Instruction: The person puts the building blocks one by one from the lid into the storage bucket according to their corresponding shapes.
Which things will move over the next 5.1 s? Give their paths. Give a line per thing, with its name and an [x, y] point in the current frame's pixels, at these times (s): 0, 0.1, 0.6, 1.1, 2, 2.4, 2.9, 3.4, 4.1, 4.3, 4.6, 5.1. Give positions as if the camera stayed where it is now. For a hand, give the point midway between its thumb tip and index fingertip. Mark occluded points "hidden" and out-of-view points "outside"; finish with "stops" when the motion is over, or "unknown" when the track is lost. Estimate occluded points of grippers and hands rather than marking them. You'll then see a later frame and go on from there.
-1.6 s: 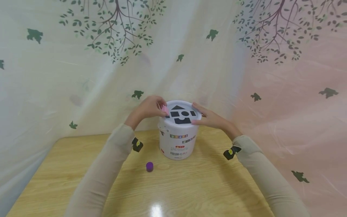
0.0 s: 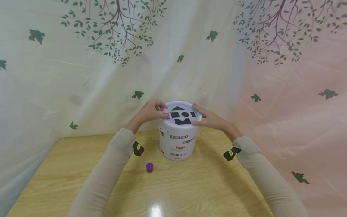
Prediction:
purple cylinder block: [150, 168] [150, 168] [150, 168] [150, 168] [150, 168] [150, 168] [150, 168] [150, 166] [149, 166] [149, 164] [148, 161] [147, 147]
left hand: [169, 113] [169, 113] [168, 113] [166, 111] [153, 141] [153, 156] [151, 166] [150, 167] [149, 166] [149, 165] [148, 161] [148, 148]

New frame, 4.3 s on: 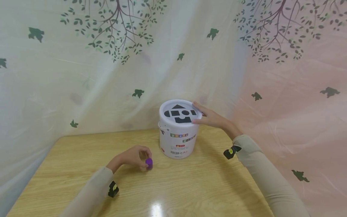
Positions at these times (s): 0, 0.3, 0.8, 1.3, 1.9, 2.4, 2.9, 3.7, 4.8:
purple cylinder block: [149, 163] [148, 159] [147, 146] [150, 132] [151, 119] [157, 110] [167, 107] [181, 106] [185, 109]
left hand: [149, 163] [149, 159] [148, 146] [150, 132] [152, 119] [159, 110] [168, 107] [182, 106] [186, 109]

